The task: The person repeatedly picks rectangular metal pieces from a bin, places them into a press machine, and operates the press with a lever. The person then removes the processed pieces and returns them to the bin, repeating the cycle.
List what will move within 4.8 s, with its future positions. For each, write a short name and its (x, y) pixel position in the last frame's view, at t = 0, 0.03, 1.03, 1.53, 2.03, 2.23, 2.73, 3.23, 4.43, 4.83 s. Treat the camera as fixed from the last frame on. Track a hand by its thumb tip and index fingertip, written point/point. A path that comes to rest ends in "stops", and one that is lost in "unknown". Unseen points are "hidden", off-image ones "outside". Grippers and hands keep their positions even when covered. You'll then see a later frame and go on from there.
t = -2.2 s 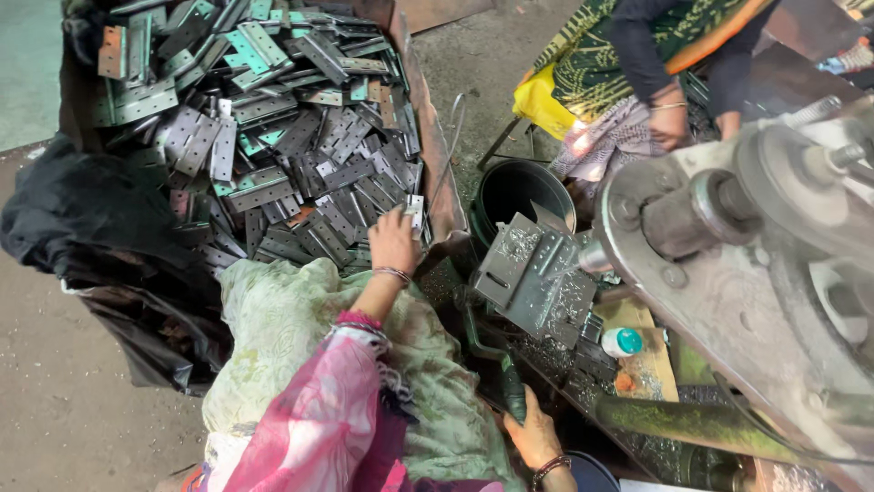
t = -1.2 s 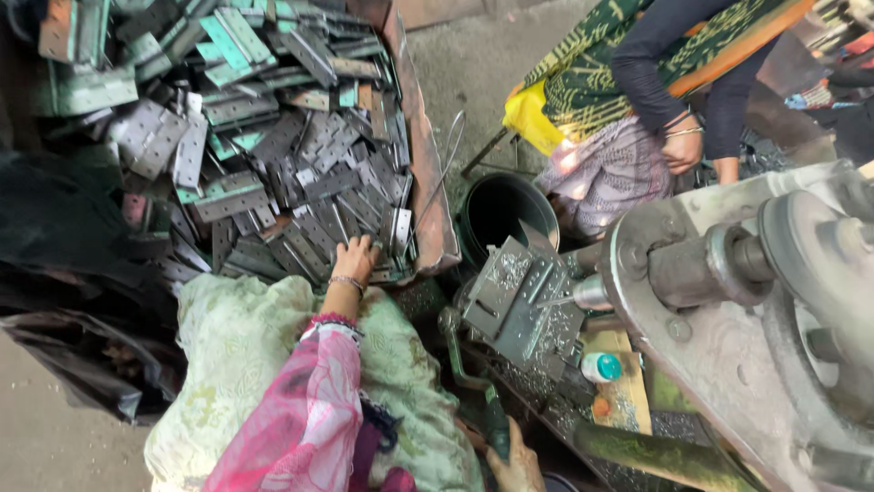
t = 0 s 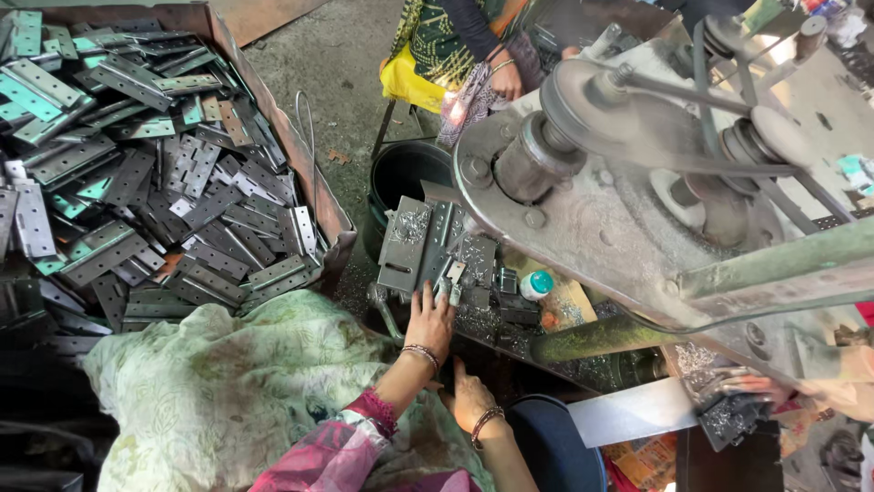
press lever with green grip: (442, 372) (443, 374) (445, 369) (438, 374) (429, 379) (446, 370) (434, 375) (428, 376) (458, 406) (458, 406)
steel hinge: (447, 227) (447, 227) (441, 220) (444, 204) (448, 205) hidden hidden hidden hidden hidden
steel hinge: (447, 277) (445, 278) (432, 263) (436, 250) (438, 251) (443, 243) (441, 237) (444, 227) (465, 312) (433, 282)
left hand: (447, 326)/(450, 292) (448, 330)/(452, 298) (431, 295)/(443, 274) (429, 294)/(427, 279) (429, 284)/(426, 272) (432, 273)/(429, 258) (430, 280)/(427, 269) (431, 262)/(433, 241) (442, 319)/(440, 309) (430, 307)/(424, 284)
right hand: (442, 393)/(459, 355) (442, 393)/(459, 355) (444, 398)/(459, 357) (439, 407)/(456, 362) (427, 405)/(447, 365) (444, 400)/(457, 360) (434, 400)/(450, 362) (425, 401)/(440, 366) (480, 329)/(483, 318) (436, 325)/(436, 298)

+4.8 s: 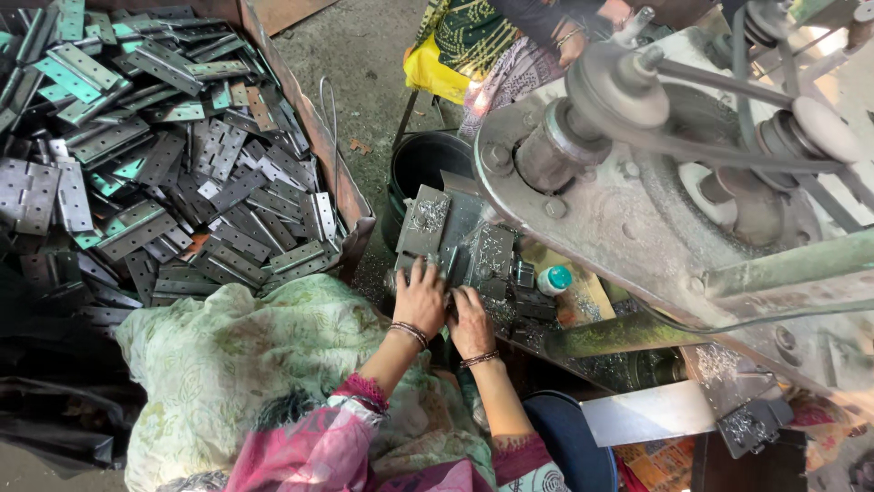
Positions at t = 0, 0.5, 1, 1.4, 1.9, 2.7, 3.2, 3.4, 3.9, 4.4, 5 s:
press lever with green grip: (467, 385) (457, 368) (443, 372) (441, 367) (449, 364) (442, 365) (453, 340) (450, 337) (450, 328) (452, 338) (455, 362)
steel hinge: (449, 271) (449, 265) (452, 251) (455, 237) (459, 222) (462, 212) (456, 216) stops
steel hinge: hidden hidden hidden hidden hidden hidden hidden hidden (201, 244) (251, 216) (448, 290)
left hand: (445, 294)/(440, 271) (446, 285)/(441, 269) (445, 286)/(444, 268) (444, 266)/(448, 243) (449, 248)/(449, 233) (446, 252)/(449, 232) (312, 226)/(302, 201) (256, 233)/(228, 216) (225, 244)/(182, 236) (266, 222)/(239, 200) (437, 264)/(431, 228)
right hand: (450, 312)/(451, 285) (451, 393)/(473, 347) (443, 398)/(462, 356) (438, 391)/(458, 355) (446, 388)/(463, 351) (433, 388)/(452, 353) (453, 370)/(466, 335) (450, 364)/(464, 329) (450, 354)/(464, 321) (452, 364)/(467, 330) (452, 385)/(472, 350)

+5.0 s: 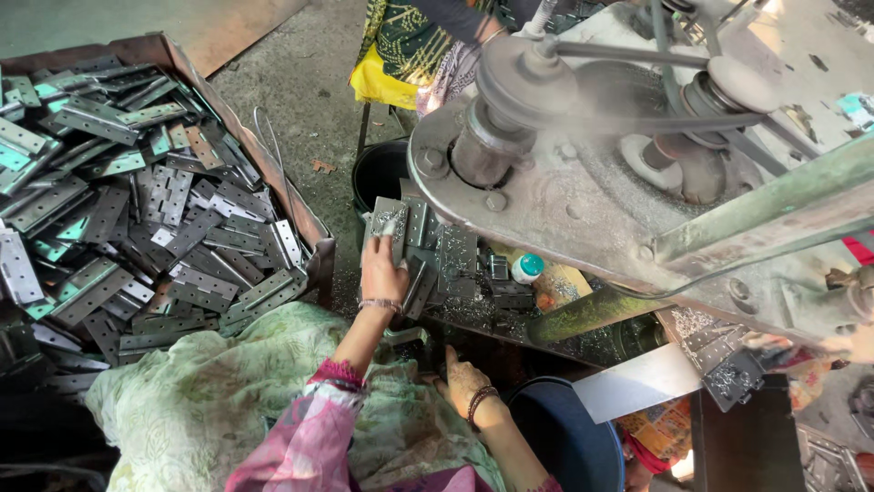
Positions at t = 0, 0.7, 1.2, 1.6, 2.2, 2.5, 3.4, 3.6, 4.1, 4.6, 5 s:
press lever with green grip: (437, 358) (428, 353) (432, 357) (428, 373) (430, 368) (437, 362) (427, 365) (437, 359) (438, 365) (447, 376) (447, 376)
steel hinge: (423, 225) (423, 225) (417, 216) (419, 202) (419, 193) hidden hidden hidden hidden hidden hidden
steel hinge: (417, 288) (411, 279) (414, 259) (418, 248) (418, 236) (420, 219) (419, 214) (418, 222) (416, 269) (415, 277) (435, 273)
left hand: (402, 264)/(389, 229) (414, 326)/(414, 296) (424, 286)/(416, 270) (421, 283)/(413, 264) (417, 270)/(410, 261) (418, 254)/(413, 245) (412, 257)/(412, 246) (415, 267)/(411, 255) (409, 310)/(408, 287) (404, 294)/(403, 280) (384, 274)/(389, 255)
right hand: (438, 381)/(453, 344) (431, 384)/(445, 343) (437, 390)/(451, 347) (428, 394)/(441, 356) (431, 390)/(443, 353) (438, 386)/(450, 345) (425, 390)/(442, 351) (438, 385)/(451, 345) (438, 390)/(452, 349) (454, 329)/(462, 306) (453, 289)/(457, 276)

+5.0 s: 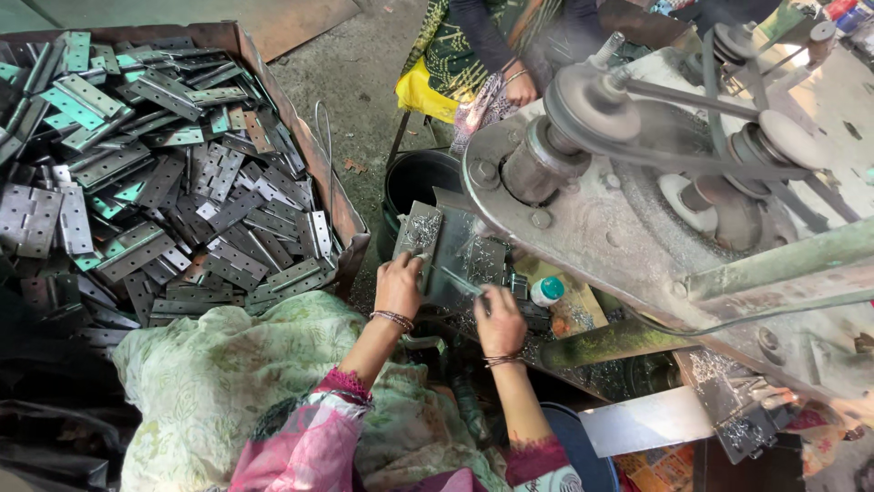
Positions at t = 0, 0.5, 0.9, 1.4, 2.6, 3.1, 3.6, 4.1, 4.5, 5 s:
press lever with green grip: (463, 391) (463, 391) (442, 380) (450, 378) (451, 375) (457, 376) (440, 376) (449, 354) (444, 342) (444, 353)
steel hinge: (463, 284) (445, 279) (443, 264) (446, 269) (453, 237) (454, 234) (455, 228) stops
steel hinge: hidden hidden hidden hidden hidden hidden hidden hidden (220, 242) (264, 229)
left hand: (414, 279)/(422, 260) (443, 306)/(435, 292) (440, 293)/(433, 287) (438, 298)/(434, 286) (443, 267)/(439, 258) (443, 274)/(441, 261) (440, 269)/(442, 252) (260, 244)/(233, 233) (227, 240)/(207, 219) (268, 244)/(265, 213)
right hand: (479, 303)/(485, 291) (452, 352)/(459, 328) (437, 406)/(457, 366) (448, 404)/(466, 363) (448, 399)/(464, 362) (453, 405)/(468, 367) (434, 399)/(450, 362) (447, 379)/(461, 343) (443, 368)/(456, 333) (445, 377)/(457, 342)

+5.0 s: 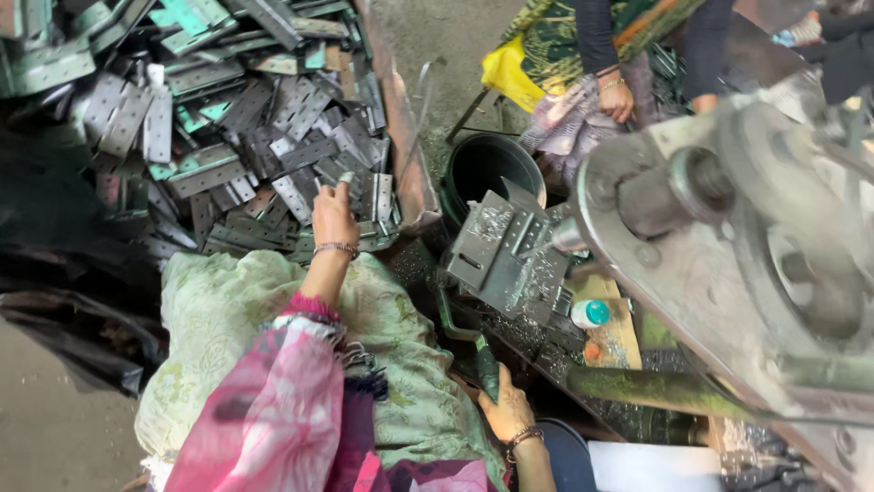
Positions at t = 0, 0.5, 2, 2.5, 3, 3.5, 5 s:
press lever with green grip: (486, 366) (493, 398) (467, 391) (468, 387) (475, 386) (483, 389) (487, 415)
steel hinge: (341, 195) (511, 305) (511, 265) (522, 248) (526, 236) (520, 248) (505, 298)
left hand: (341, 211)/(347, 179) (490, 340)/(519, 331) (497, 294)/(497, 277) (503, 276)/(500, 265) (513, 262)/(509, 250) (500, 280)/(499, 265) (470, 303)/(480, 281)
right hand: (482, 392)/(501, 359) (479, 410)/(505, 382) (455, 408)/(483, 378) (453, 408)/(481, 379) (462, 408)/(490, 375) (472, 414)/(495, 379) (489, 337)/(496, 316)

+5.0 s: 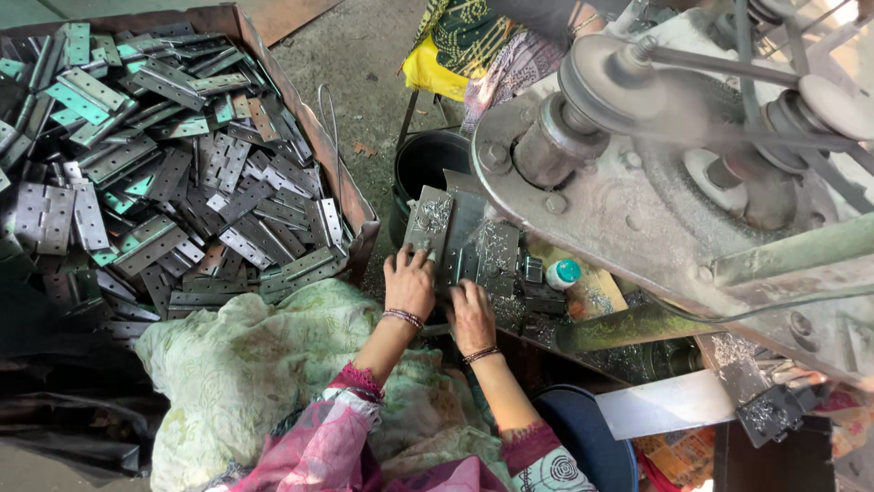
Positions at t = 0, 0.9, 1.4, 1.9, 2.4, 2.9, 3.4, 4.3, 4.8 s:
press lever with green grip: (468, 380) (459, 367) (453, 370) (456, 368) (469, 361) (475, 366) (458, 369) (451, 325) (452, 329)
steel hinge: (457, 267) (456, 263) (457, 248) (463, 232) (464, 220) (467, 219) (467, 215) (454, 201) (454, 201)
steel hinge: hidden hidden hidden hidden hidden (300, 270) (300, 270) (298, 249) (294, 248)
left hand: (426, 281)/(430, 258) (457, 287)/(449, 277) (452, 285)/(450, 266) (456, 267)/(454, 248) (458, 251)/(456, 236) (456, 265)/(453, 250) (454, 260)/(455, 241) (307, 248)/(307, 232) (288, 237)/(287, 213)
right hand: (453, 307)/(453, 286) (457, 395)/(477, 354) (449, 395)/(466, 358) (453, 386)/(470, 350) (466, 382)/(481, 346) (469, 384)/(481, 352) (455, 391)/(474, 352) (457, 350)/(468, 315) (453, 352)/(463, 317)

